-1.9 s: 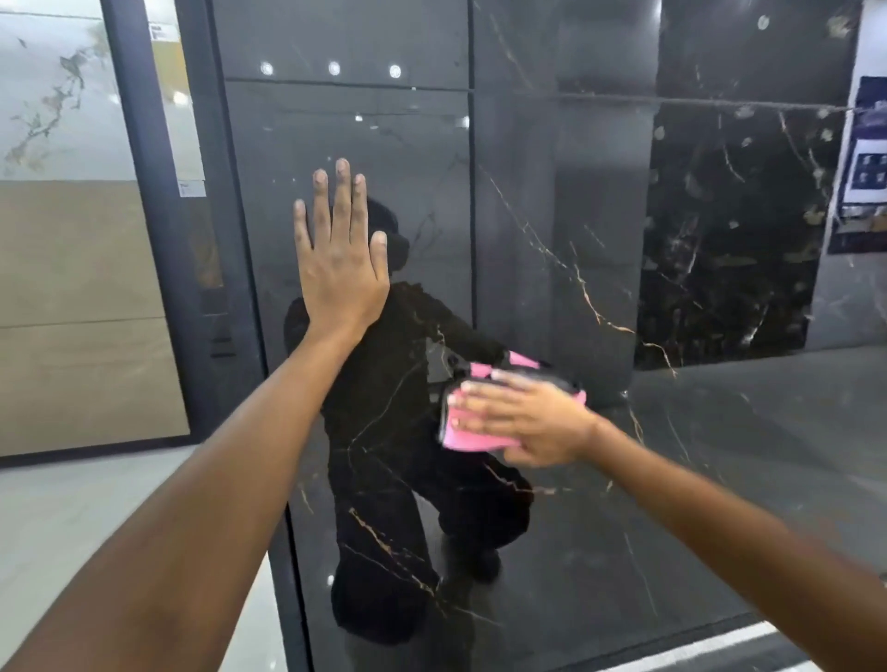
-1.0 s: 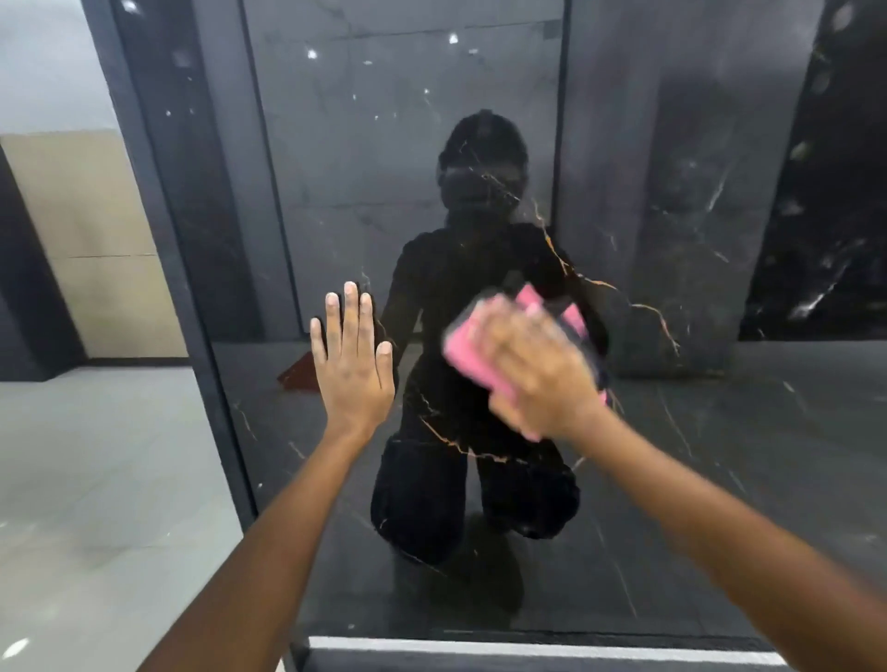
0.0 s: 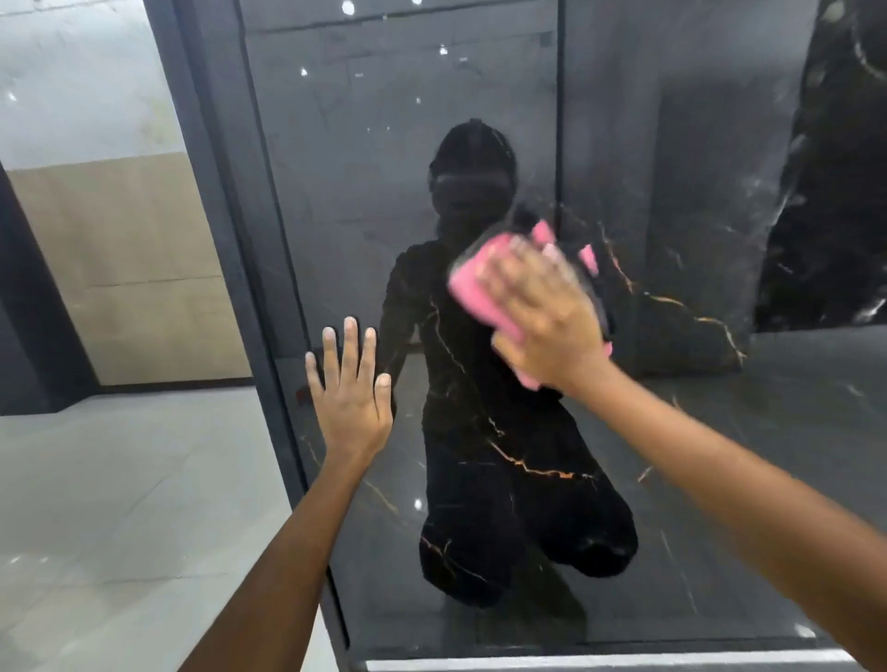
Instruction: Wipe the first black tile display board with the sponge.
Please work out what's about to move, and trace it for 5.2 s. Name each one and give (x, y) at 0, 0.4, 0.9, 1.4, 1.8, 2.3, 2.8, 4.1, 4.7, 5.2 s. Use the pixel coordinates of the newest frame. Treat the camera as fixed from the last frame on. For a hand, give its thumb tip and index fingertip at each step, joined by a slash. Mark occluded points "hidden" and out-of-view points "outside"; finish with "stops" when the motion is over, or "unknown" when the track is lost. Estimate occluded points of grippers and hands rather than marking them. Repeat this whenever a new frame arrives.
pink cleaning sponge cloth: (528, 302) (571, 235) (584, 293) (619, 354) (626, 483) (587, 521) (593, 502) (551, 594) (628, 573) (628, 427)
left hand: (378, 368)/(360, 324) (375, 370)/(355, 326) (373, 370)/(352, 325) (412, 412)/(387, 369) (451, 464)/(435, 426) (450, 465)/(435, 429) (451, 466)/(436, 429) (456, 470)/(439, 434) (454, 471)/(438, 436) (517, 378)/(504, 331)
right hand: (506, 318)/(488, 258) (542, 249)/(530, 183) (570, 317)/(537, 267) (607, 385)/(569, 340) (613, 504)/(569, 470) (583, 506)/(535, 481) (580, 511)/(534, 493) (573, 601)/(516, 595) (629, 582)/(596, 533) (611, 457)/(587, 399)

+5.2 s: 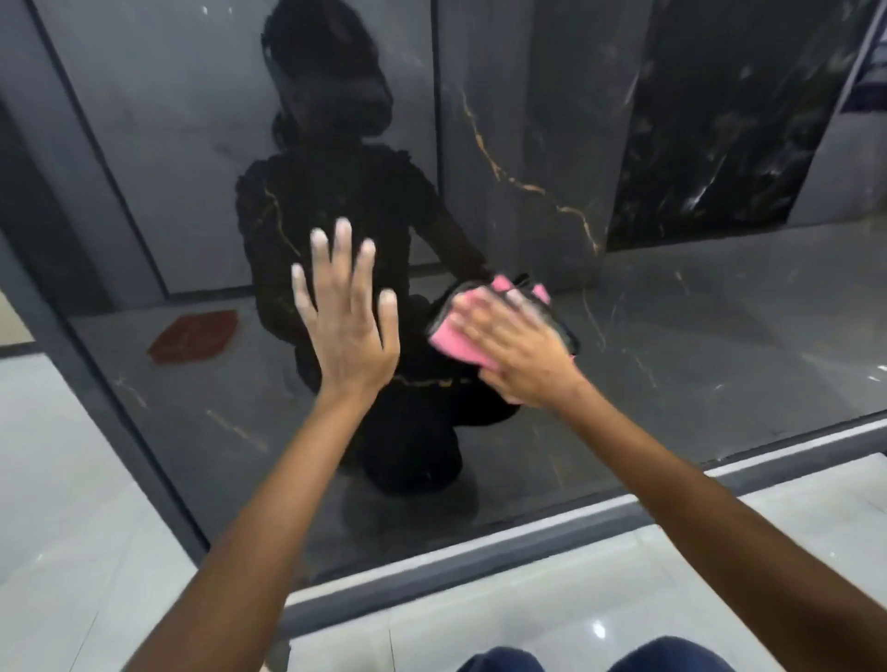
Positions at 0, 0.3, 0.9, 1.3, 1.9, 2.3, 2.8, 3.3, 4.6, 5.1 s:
pink cleaning sponge cloth: (499, 328) (681, 191) (556, 138) outside outside (656, 37) (554, 124) (576, 165) (734, 57) outside
left hand: (382, 285)/(359, 227) (371, 193)/(337, 129) (372, 196)/(339, 128) outside outside outside outside (497, 99)/(494, 13) (555, 124)/(545, 51) (556, 122)/(542, 51)
right hand: (485, 359)/(460, 304) (635, 190)/(700, 136) (513, 161)/(537, 62) outside outside (601, 13)/outside (509, 123)/(542, 25) (555, 167)/(563, 83) (694, 64)/outside outside

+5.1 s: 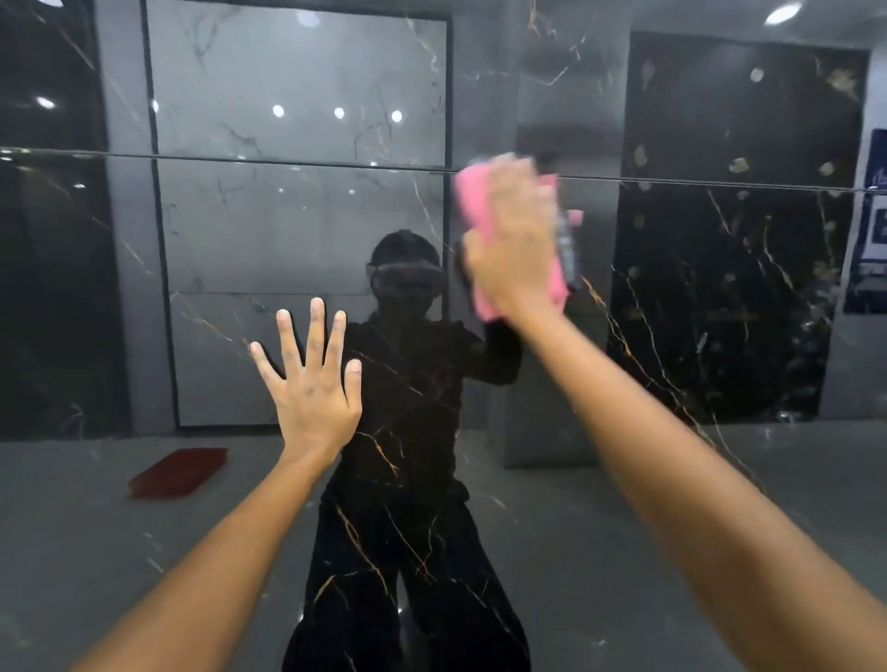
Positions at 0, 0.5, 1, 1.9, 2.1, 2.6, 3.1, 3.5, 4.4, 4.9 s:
pink cleaning sponge cloth: (516, 238) (478, 388) (467, 400) (550, 412) (447, 560) (416, 515) (346, 589) (311, 514) (524, 464) (545, 553)
left hand: (347, 359)/(330, 311) (349, 360)/(332, 312) (347, 359)/(332, 312) (309, 519)/(288, 475) (310, 518)/(291, 476) (253, 510)/(240, 465) (194, 487)/(176, 442) (194, 487)/(178, 443) (346, 574)/(324, 532) (351, 579)/(328, 540)
right hand: (461, 271)/(467, 207) (450, 419)/(435, 357) (440, 444)/(424, 387) (516, 413)/(531, 364) (435, 583)/(391, 552) (410, 503)/(380, 458) (337, 612)/(281, 592) (296, 528)/(263, 493) (507, 475)/(497, 427) (523, 557)/(522, 504)

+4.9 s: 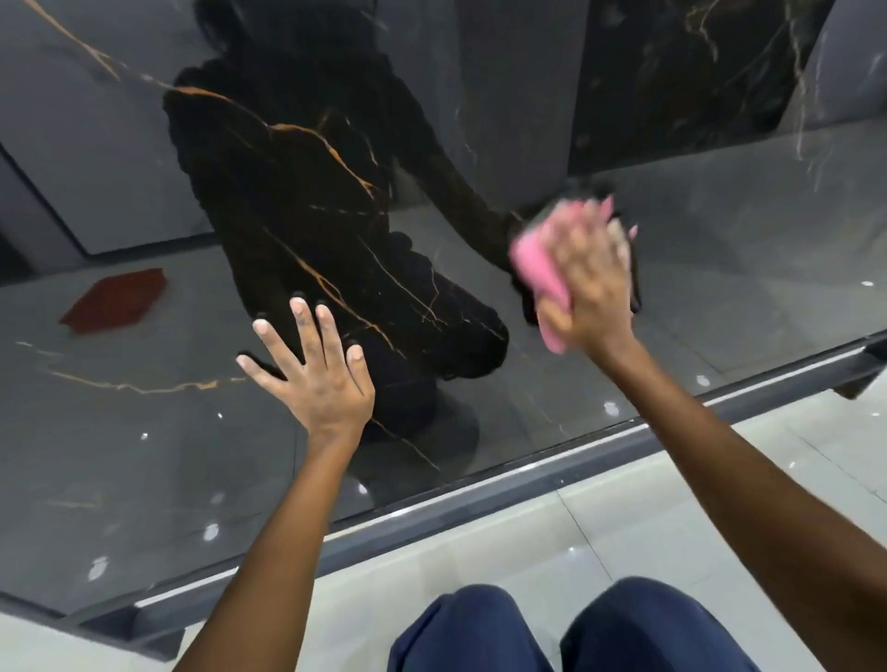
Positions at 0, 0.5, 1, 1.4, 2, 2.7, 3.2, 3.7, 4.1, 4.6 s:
pink cleaning sponge cloth: (571, 269) (534, 410) (568, 408) (621, 415) (572, 391) (712, 65) (666, 51) outside outside outside
left hand: (343, 340)/(298, 302) (349, 347)/(302, 308) (479, 379)/(474, 340) (482, 373)/(465, 340) (485, 373)/(477, 341) (448, 198)/(420, 130) (454, 182)/(428, 116) outside outside outside
right hand: (540, 281)/(543, 216) (524, 395)/(555, 361) (578, 390)/(611, 393) (634, 395)/(657, 398) (552, 380)/(587, 350) (653, 74)/outside (621, 62)/outside outside outside outside

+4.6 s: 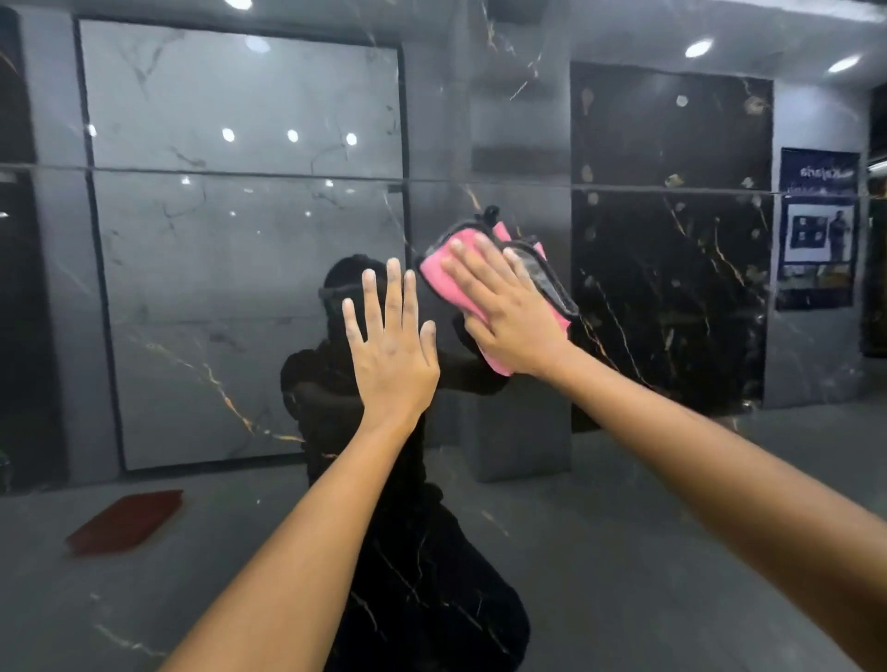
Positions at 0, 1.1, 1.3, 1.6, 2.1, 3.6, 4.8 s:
pink cleaning sponge cloth: (496, 288) (735, 271) (593, 282) (744, 260) (707, 275) (624, 334) (580, 541)
left hand: (424, 318)/(397, 270) (496, 316)/(473, 272) (491, 316)/(470, 272) (493, 323)/(470, 279) (490, 326)/(469, 282) (448, 492)/(421, 455) (448, 497)/(423, 459)
right hand: (475, 310)/(456, 252) (692, 253)/(734, 216) (583, 320)/(560, 267) (706, 280)/(703, 225) (657, 293)/(665, 241) (595, 346)/(591, 296) (568, 581)/(532, 540)

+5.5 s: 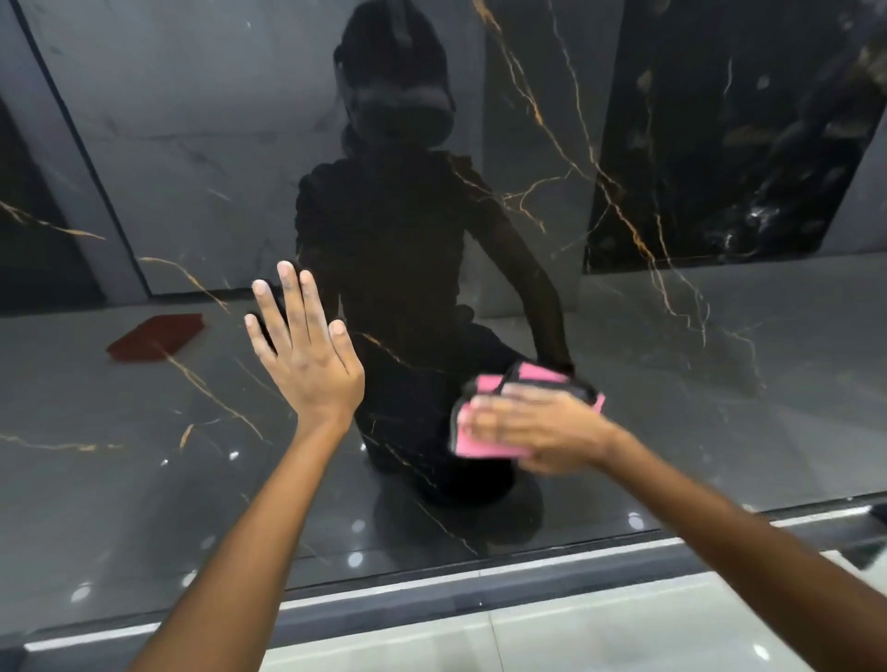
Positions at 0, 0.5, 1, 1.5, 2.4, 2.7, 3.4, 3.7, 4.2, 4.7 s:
pink cleaning sponge cloth: (523, 413) (487, 429) (469, 493) (467, 500) (540, 515) (577, 447) (623, 488) (541, 526) (559, 537) (565, 481)
left hand: (325, 315)/(291, 271) (327, 355)/(297, 313) (328, 441)/(300, 407) (332, 448)/(306, 414) (442, 449)/(431, 417) (442, 447)/(432, 412) (481, 449)/(473, 417) (481, 454)/(474, 421) (485, 457)/(480, 424) (484, 453)/(482, 420)
right hand: (521, 414)/(475, 380) (482, 449)/(439, 422) (459, 477)/(420, 472) (450, 502)/(416, 503) (536, 535)/(505, 508) (543, 445)/(560, 406) (626, 465)/(665, 441) (520, 520)/(560, 495) (551, 525)/(598, 524) (546, 467)/(591, 447)

